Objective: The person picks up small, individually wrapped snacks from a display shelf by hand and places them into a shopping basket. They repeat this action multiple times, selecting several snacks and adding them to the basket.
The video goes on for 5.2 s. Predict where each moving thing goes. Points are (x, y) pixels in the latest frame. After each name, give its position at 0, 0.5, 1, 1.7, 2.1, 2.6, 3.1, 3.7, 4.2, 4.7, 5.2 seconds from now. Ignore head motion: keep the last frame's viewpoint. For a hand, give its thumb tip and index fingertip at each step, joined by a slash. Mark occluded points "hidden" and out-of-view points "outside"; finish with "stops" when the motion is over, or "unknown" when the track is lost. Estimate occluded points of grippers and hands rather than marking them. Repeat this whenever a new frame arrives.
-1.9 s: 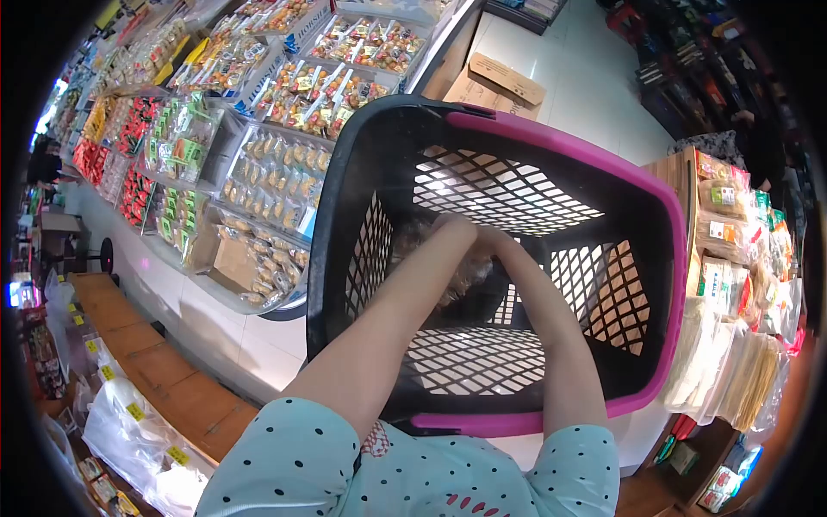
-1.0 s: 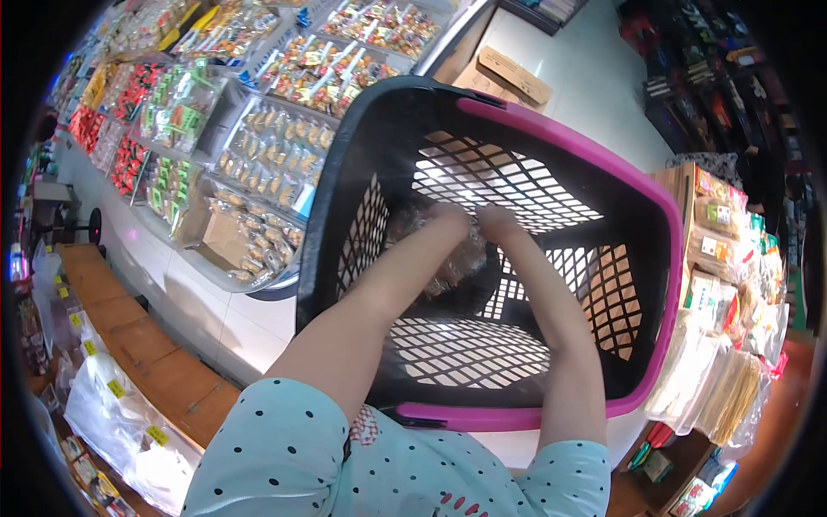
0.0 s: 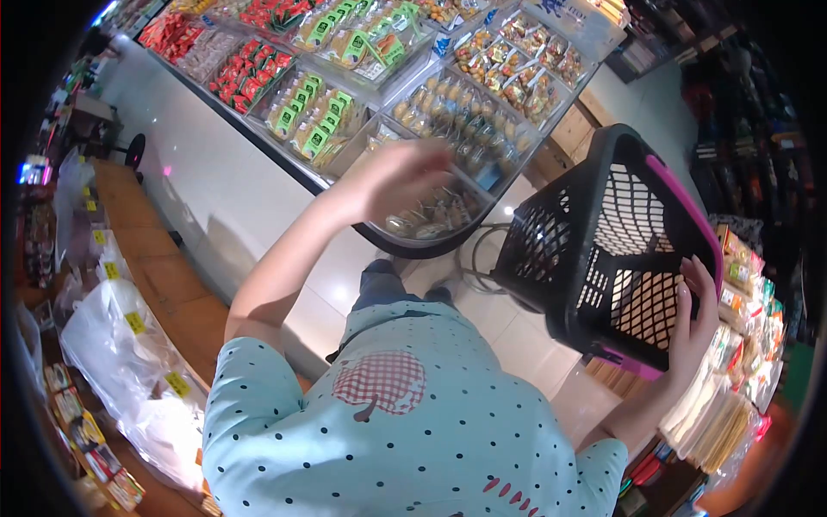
small pastry in clear wrapper: hidden (447, 186) (406, 213) (399, 210) (392, 193) (389, 164) hidden hidden hidden hidden hidden
left hand: (446, 187)/(446, 177) (373, 209)/(380, 200) (389, 220)/(393, 213) (384, 209)/(386, 199) (359, 165)/(366, 155) (365, 153)/(373, 147) (384, 192)/(396, 181) (395, 203)/(397, 197) (481, 258)/(493, 259) (668, 271)/(681, 269) (598, 228)/(599, 218)
right hand: (684, 286)/(691, 257) (436, 210)/(432, 204) (423, 225)/(424, 225) (416, 224)/(426, 224) (400, 198)/(402, 183) (390, 182)/(382, 170) (452, 204)/(456, 196) (444, 226)/(452, 211) (571, 328)/(586, 317) (655, 288)/(659, 276) (568, 250)/(567, 235)

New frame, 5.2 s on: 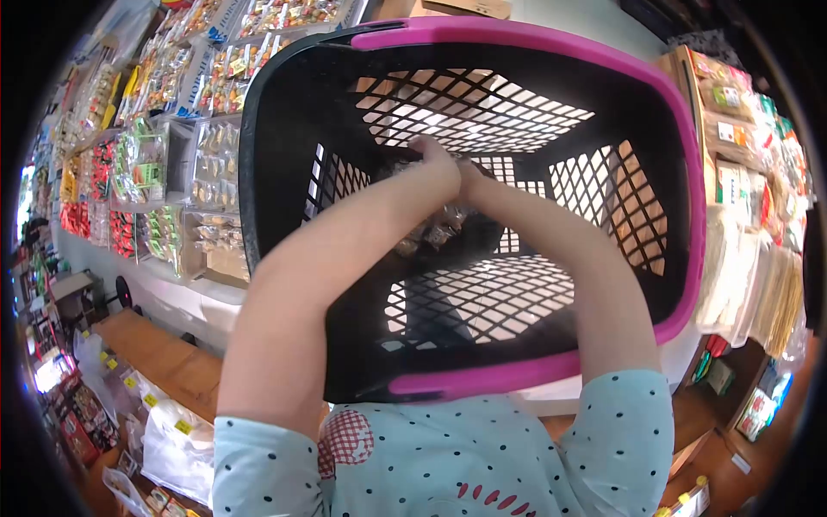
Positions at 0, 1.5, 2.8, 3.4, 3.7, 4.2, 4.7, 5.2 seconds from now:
small pastry in clear wrapper: hidden (498, 178) (200, 285) (205, 282) (216, 279) (212, 265) hidden hidden
left hand: (416, 166)/(420, 148) (411, 214)/(418, 193) (193, 270)/(189, 265) (188, 288)/(189, 274) (188, 278)/(184, 268) (203, 269)/(202, 263) (201, 269)/(202, 264) (190, 284)/(188, 278)
right hand: (442, 192)/(435, 174) (503, 204)/(498, 177) (194, 290)/(201, 278) (196, 292)/(204, 270) (212, 291)/(214, 269) (218, 273)/(212, 262) (219, 274)/(213, 262) (223, 297)/(221, 287)

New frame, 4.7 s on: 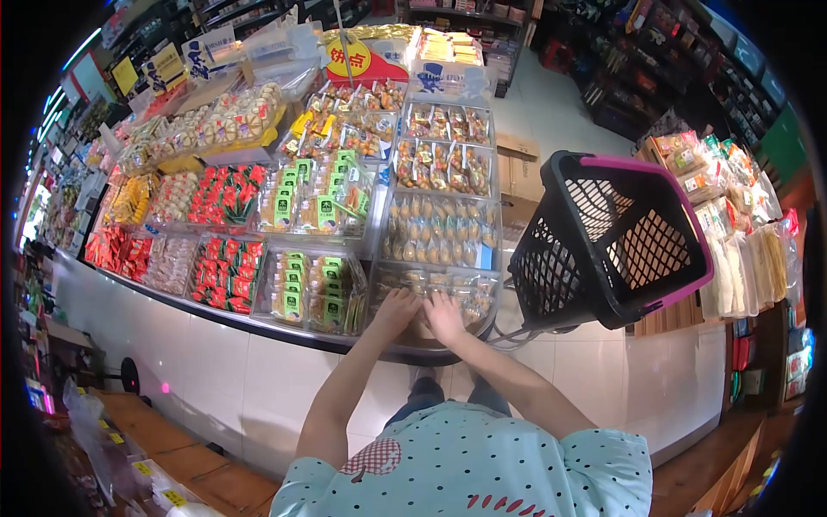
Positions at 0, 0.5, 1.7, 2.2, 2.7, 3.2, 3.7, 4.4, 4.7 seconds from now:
left hand: (411, 311)/(417, 304) (403, 321)/(406, 312) (403, 326)/(403, 305) (404, 324)/(412, 308) (407, 325)/(415, 308) (424, 316)/(425, 303) (565, 289)/(576, 275) (619, 245)/(619, 228) (617, 247)/(618, 226)
right hand: (427, 318)/(427, 304) (445, 334)/(449, 322) (448, 332)/(450, 324) (448, 333)/(449, 326) (448, 334)/(449, 326) (493, 312)/(495, 298) (663, 262)/(665, 256) (584, 261)/(578, 252) (574, 292)/(570, 283)

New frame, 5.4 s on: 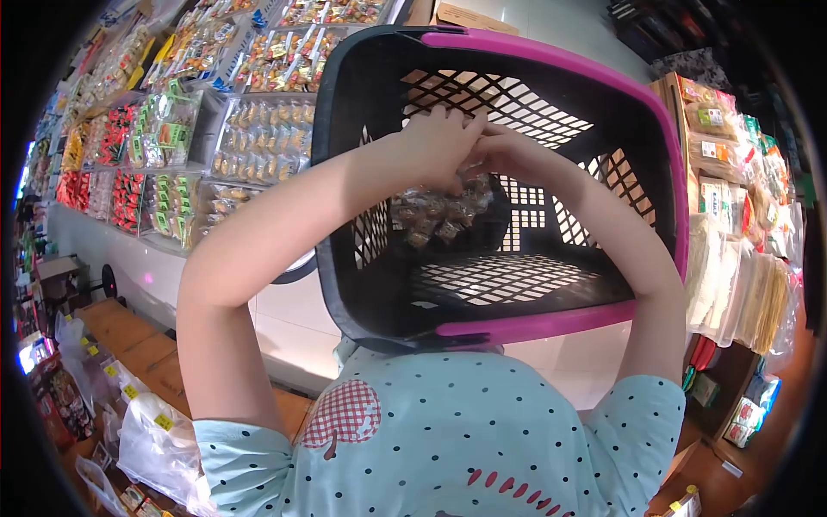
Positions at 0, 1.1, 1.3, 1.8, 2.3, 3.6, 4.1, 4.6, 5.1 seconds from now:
small pastry in clear wrapper: hidden hidden hidden (454, 113) (167, 258) (217, 253) (203, 233) hidden hidden
small pastry in clear wrapper: hidden hidden hidden (472, 156) (281, 288) (231, 250) (234, 253) (230, 250) hidden
left hand: (450, 175)/(473, 120) (436, 162)/(436, 141) (441, 158)/(443, 134) (443, 148)/(454, 95) (189, 274)/(162, 238) (213, 258)/(213, 244) (213, 252)/(216, 241) (212, 252)/(215, 242) (225, 251)/(222, 231)
right hand: (466, 150)/(448, 139) (436, 187)/(433, 171) (439, 194)/(432, 171) (456, 156)/(454, 142) (273, 308)/(282, 238) (232, 258)/(234, 244) (236, 257)/(238, 247) (237, 258)/(236, 245) (255, 257)/(251, 242)

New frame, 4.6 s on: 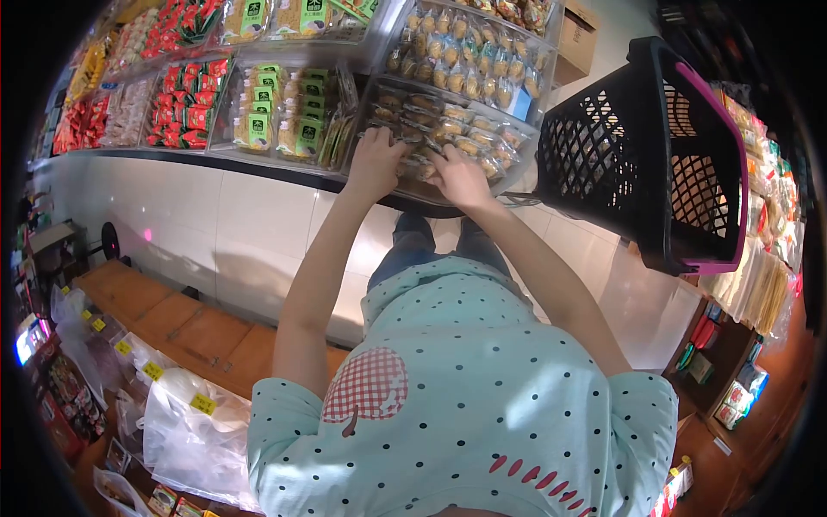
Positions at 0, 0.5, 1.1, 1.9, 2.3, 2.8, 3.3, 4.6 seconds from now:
left hand: (392, 167)/(403, 154) (422, 167)/(433, 141) (426, 167)/(428, 147) (588, 154)/(607, 152) (682, 192)/(694, 189) (726, 170)/(728, 158) (650, 144)/(641, 138) (636, 134)/(631, 129)
right hand: (434, 178)/(438, 162) (469, 180)/(472, 161) (467, 176)/(466, 160) (687, 266)/(696, 267) (719, 234)/(720, 220) (681, 162)/(680, 151) (616, 144)/(614, 133) (664, 151)/(663, 145)

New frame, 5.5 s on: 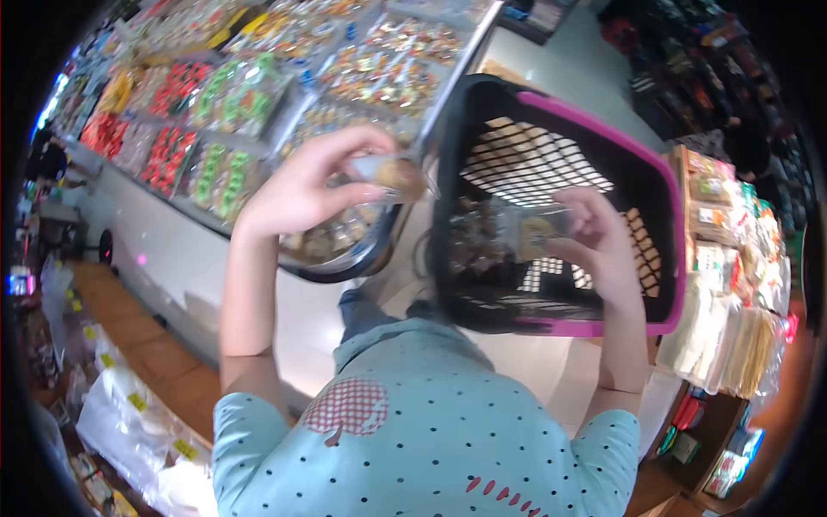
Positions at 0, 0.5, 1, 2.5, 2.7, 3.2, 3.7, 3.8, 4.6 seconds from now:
small pastry in clear wrapper: (393, 176) (232, 221) (247, 218) (265, 232) hidden hidden hidden hidden hidden
small pastry in clear wrapper: (536, 231) (257, 242) (276, 225) (271, 237) (271, 229) hidden hidden hidden hidden
left hand: (373, 199)/(389, 152) (233, 234)/(230, 214) (236, 217)/(239, 212) (257, 232)/(260, 226) (251, 223)/(254, 217) (374, 185)/(380, 177) (564, 180)/(568, 162) (565, 187)/(563, 172) (490, 204)/(500, 196)
right hand: (548, 251)/(554, 197) (274, 259)/(281, 217) (279, 231)/(287, 213) (276, 246)/(278, 238) (285, 251)/(286, 240) (541, 228)/(552, 220) (556, 205)/(554, 191) (552, 201)/(550, 193) (512, 225)/(515, 221)

